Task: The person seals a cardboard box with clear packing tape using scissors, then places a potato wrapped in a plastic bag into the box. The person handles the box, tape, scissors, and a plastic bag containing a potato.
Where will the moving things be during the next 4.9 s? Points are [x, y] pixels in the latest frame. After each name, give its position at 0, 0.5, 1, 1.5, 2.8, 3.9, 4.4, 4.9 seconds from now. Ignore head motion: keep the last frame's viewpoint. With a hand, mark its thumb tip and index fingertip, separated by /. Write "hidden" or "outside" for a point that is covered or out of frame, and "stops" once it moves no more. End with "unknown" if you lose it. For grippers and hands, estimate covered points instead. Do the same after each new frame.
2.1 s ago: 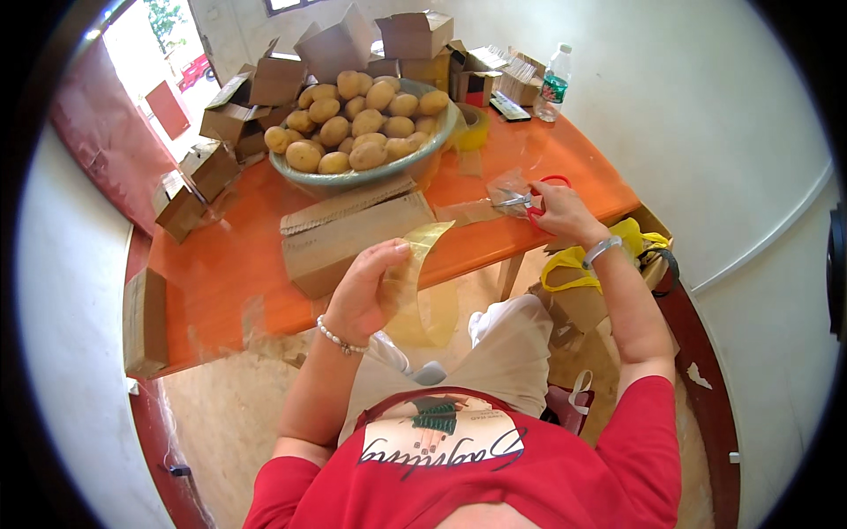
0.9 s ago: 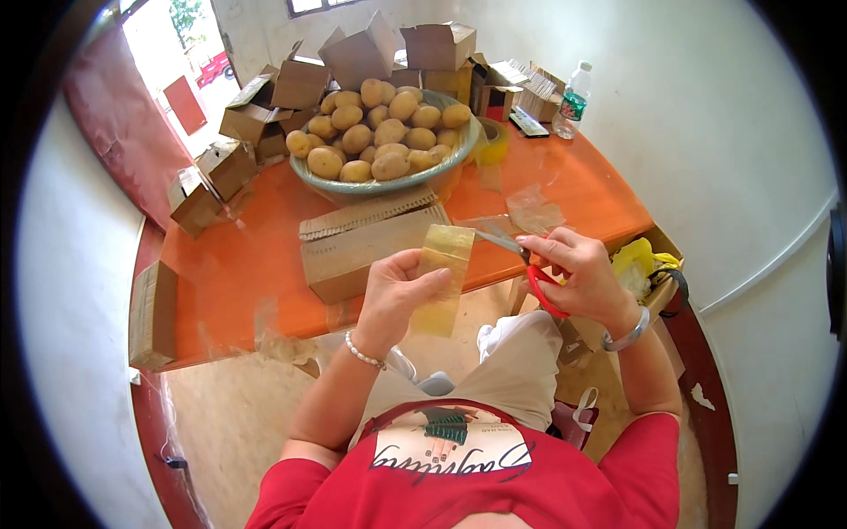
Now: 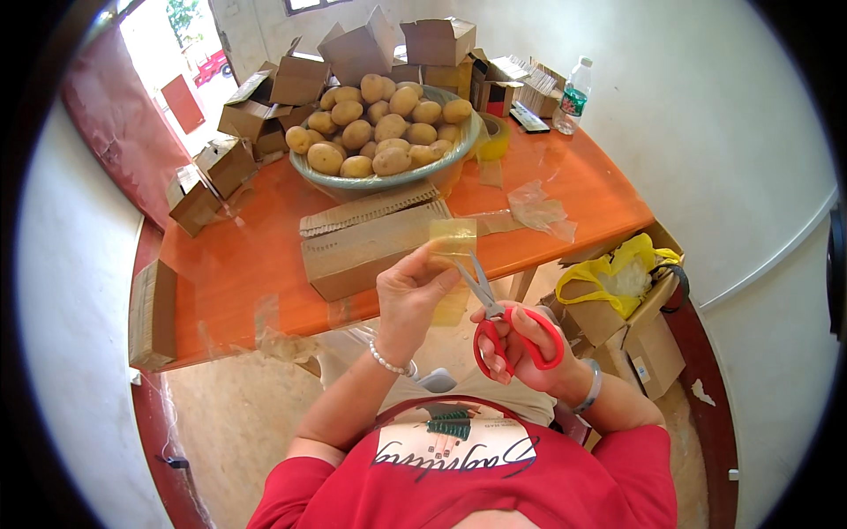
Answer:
red-handled scissors: [503, 321] [495, 322] [495, 308] [489, 318] [484, 322] [501, 301] [505, 301] [505, 322]
strip of clear yellowish packing tape: [453, 267] [451, 265] [454, 267] [445, 260] [443, 269] [448, 278] [457, 289] [455, 283]
left hand: [456, 274]/[450, 241] [453, 275]/[443, 235] [457, 278]/[442, 239] [448, 269]/[431, 231] [445, 276]/[440, 248] [450, 280]/[443, 248] [450, 287]/[448, 251] [457, 291]/[449, 251]
right hand: [517, 304]/[478, 319] [517, 301]/[470, 315] [520, 294]/[471, 301] [513, 302]/[465, 311] [504, 311]/[461, 319] [494, 321]/[502, 282] [508, 318]/[507, 280] [494, 335]/[492, 302]

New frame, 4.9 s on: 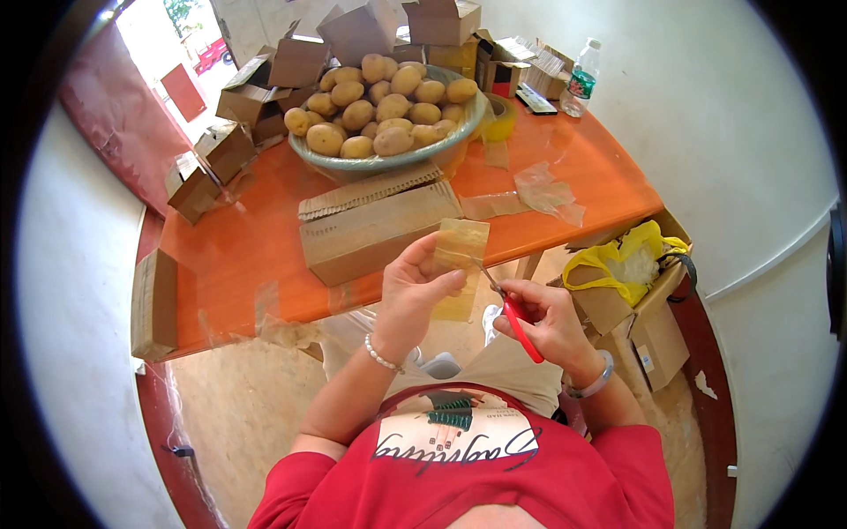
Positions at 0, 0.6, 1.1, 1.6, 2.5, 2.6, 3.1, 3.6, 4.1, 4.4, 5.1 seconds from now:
red-handled scissors: [511, 308] [520, 302] [527, 293] [523, 284] [523, 275] [521, 273] [610, 221] [534, 189] stops
strip of clear yellowish packing tape: [459, 267] [462, 267] [469, 272] [467, 276] [468, 278] [467, 275] [443, 320] [461, 278] [463, 277] [455, 275] [460, 286]
left hand: [461, 275]/[453, 233] [464, 274]/[456, 229] [463, 275]/[458, 236] [460, 276]/[459, 242] [464, 272]/[464, 244] [464, 269]/[462, 240] [439, 286]/[444, 260] [452, 275]/[451, 246] [460, 267]/[457, 244] [454, 262]/[452, 241] [462, 274]/[461, 253]
right hand: [499, 321]/[498, 287] [508, 313]/[495, 283] [510, 304]/[511, 269] [525, 300]/[524, 262] [523, 290]/[527, 256] [515, 291]/[526, 249] [601, 223]/[610, 197] [543, 192]/[538, 181] [544, 183]/[544, 182] [525, 205]/[521, 196] [503, 260]/[513, 255]

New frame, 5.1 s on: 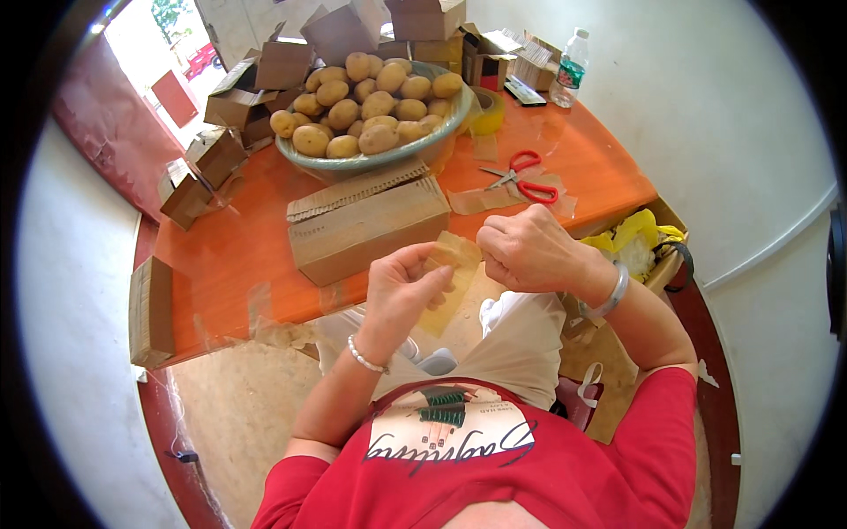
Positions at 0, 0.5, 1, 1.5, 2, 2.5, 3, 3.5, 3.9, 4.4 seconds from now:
strip of clear yellowish packing tape: [449, 282] [448, 308] [457, 315] [468, 295] [493, 312] [490, 320] [494, 327] stops
left hand: [449, 270]/[449, 249] [431, 284]/[436, 267] [445, 297]/[451, 276] [445, 292]/[438, 260] [485, 303]/[481, 303] [481, 301]/[481, 303] [487, 310]/[483, 310] stops
right hand: [492, 254]/[502, 249] [509, 241]/[502, 237] [489, 287]/[488, 297] [505, 287]/[507, 297] [496, 296]/[495, 304] [493, 298]/[491, 305] [498, 303]/[496, 311] [491, 308]/[490, 317] stops

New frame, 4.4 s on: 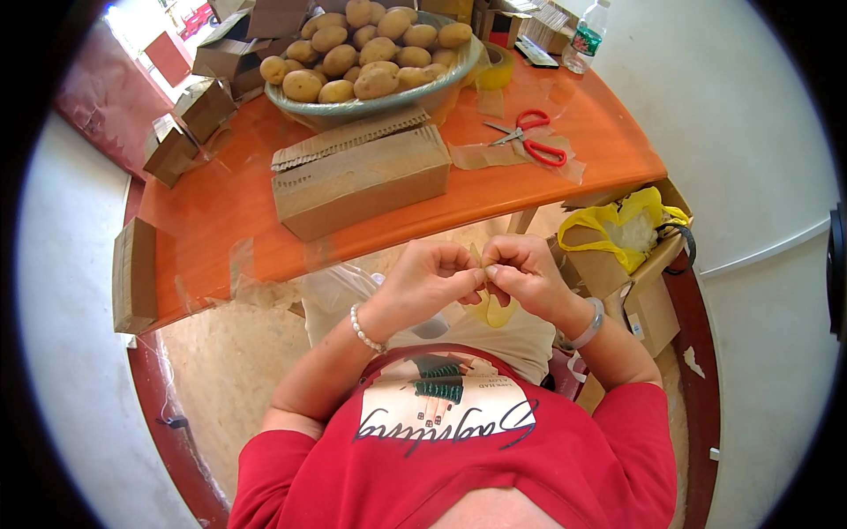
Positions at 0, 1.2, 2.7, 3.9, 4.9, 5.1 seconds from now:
strip of clear yellowish packing tape: [491, 295] [483, 290] [469, 271] [369, 280] [370, 225] [384, 213]
left hand: [480, 274]/[479, 281] [477, 268]/[477, 275] [452, 257]/[450, 236] [302, 247]/[322, 254] [204, 195]/[218, 196] [198, 188]/[211, 188]
right hand: [491, 272]/[487, 279] [487, 267]/[485, 274] [481, 270]/[473, 251] [350, 254]/[345, 237] [479, 255]/[483, 250] [508, 253]/[493, 243]

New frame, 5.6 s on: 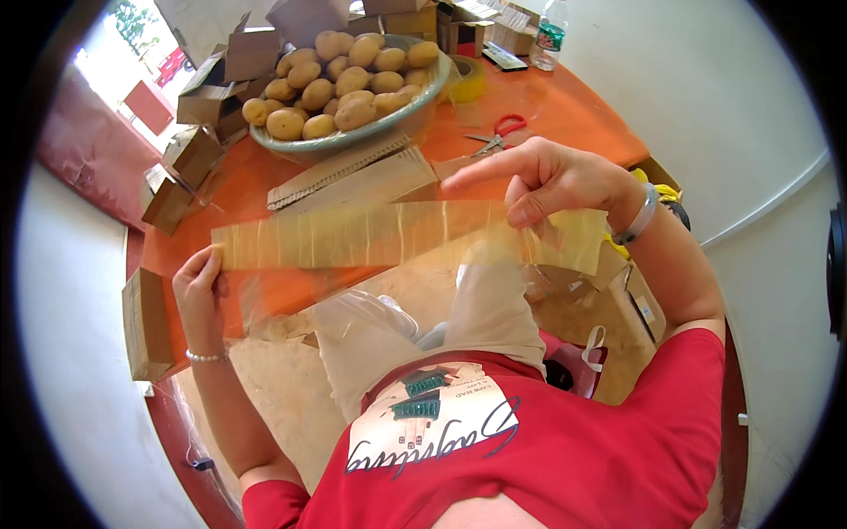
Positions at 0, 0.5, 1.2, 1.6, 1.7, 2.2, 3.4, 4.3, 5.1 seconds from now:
strip of clear yellowish packing tape: [410, 231] [406, 239] [365, 182] [348, 175] [345, 169] [350, 179] [333, 184] [310, 268] [340, 222]
long brown cardboard box: [355, 189] [355, 189] [355, 189] [355, 189] [355, 189] [355, 189] [331, 204] [286, 248] [329, 234]
left hand: [215, 251]/[221, 243] [239, 294]/[247, 281] [220, 228]/[232, 231] [231, 220]/[241, 226] [226, 219]/[236, 226] [263, 232]/[264, 242] [264, 217]/[284, 229] [214, 273]/[237, 246] [255, 224]/[272, 222]
right hand: [515, 224]/[477, 216] [594, 176]/[554, 183] [531, 135]/[511, 140] [471, 131]/[469, 134] [462, 125]/[461, 130] [449, 155]/[455, 158] [422, 162]/[411, 151] [325, 266]/[316, 188] [416, 183]/[417, 182]

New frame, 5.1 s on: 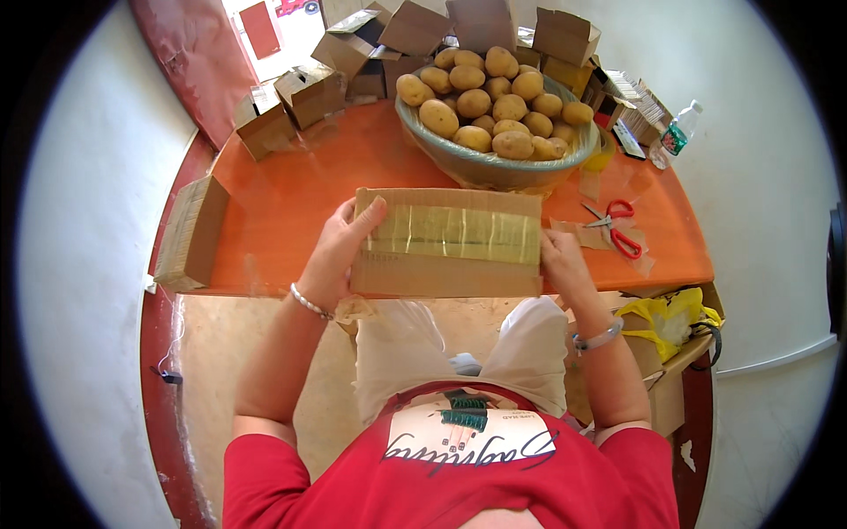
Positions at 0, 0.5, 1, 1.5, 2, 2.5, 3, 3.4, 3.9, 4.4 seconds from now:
strip of clear yellowish packing tape: [453, 234] [434, 220] [441, 227] [437, 233] [433, 229] [445, 224] [440, 220] [439, 219] [451, 211] [450, 218]
long brown cardboard box: [449, 245] [436, 236] [439, 239] [436, 245] [432, 238] [443, 235] [440, 237] [437, 237] [452, 227] [452, 234]
left hand: [378, 200]/[383, 203] [387, 207]/[363, 207] [425, 292]/[427, 217] [400, 297]/[403, 226] [399, 292]/[393, 223] [405, 275]/[387, 209] [349, 209]/[356, 193] [352, 221]/[367, 213] [357, 211]/[380, 210] [377, 292]/[375, 242]
right hand: [531, 229]/[527, 227] [453, 285]/[454, 220] [454, 287]/[461, 230] [466, 289]/[477, 243] [464, 273]/[462, 226] [467, 284]/[504, 212] [483, 270]/[518, 212] [494, 266]/[522, 211] [528, 249]/[537, 196] [533, 249]/[538, 198]

